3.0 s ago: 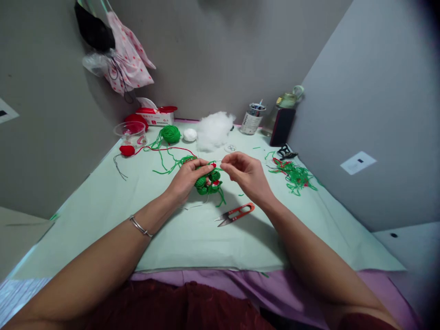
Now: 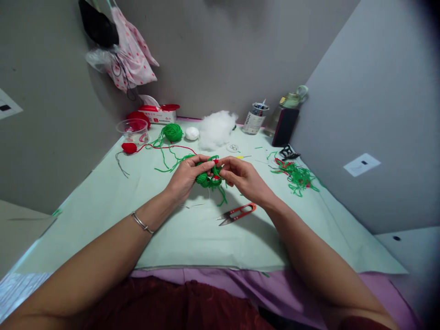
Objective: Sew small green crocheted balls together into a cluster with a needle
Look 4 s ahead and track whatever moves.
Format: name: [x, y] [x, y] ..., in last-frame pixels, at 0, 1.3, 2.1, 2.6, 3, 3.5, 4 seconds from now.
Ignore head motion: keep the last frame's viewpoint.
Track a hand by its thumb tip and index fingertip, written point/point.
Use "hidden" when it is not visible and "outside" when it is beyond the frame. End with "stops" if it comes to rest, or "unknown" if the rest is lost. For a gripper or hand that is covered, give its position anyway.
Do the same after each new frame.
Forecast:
green and red crocheted ball cluster: [209, 175] [214, 191] [209, 192] [208, 189] [206, 177] [205, 181] [206, 185]
orange thread snips: [239, 214] [239, 214] [239, 214] [239, 214] [237, 213] [234, 190] [229, 167]
thin sewing needle: hidden [223, 168] [237, 159] hidden hidden hidden hidden
left hand: [218, 163]/[214, 163] [227, 174]/[221, 181] [225, 176]/[214, 184] [221, 172]/[220, 175] [216, 164]/[215, 168] [213, 163]/[210, 165] [216, 160]/[212, 163]
right hand: [218, 171]/[217, 169] [223, 167]/[225, 171] [236, 153]/[243, 157] [246, 166]/[246, 167] [239, 211]/[238, 208] [241, 190]/[235, 192] [232, 169]/[228, 176]

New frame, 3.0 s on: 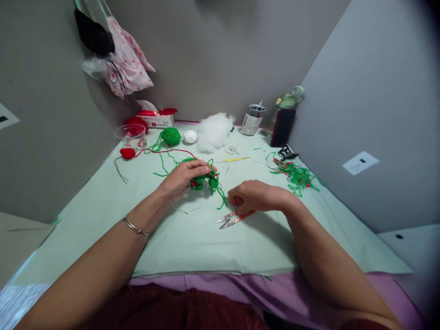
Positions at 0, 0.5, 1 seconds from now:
orange thread snips: [236, 216] [233, 193] [227, 170]
right hand: [239, 213]/[238, 211] [240, 193]/[235, 195] [230, 172]/[227, 179]

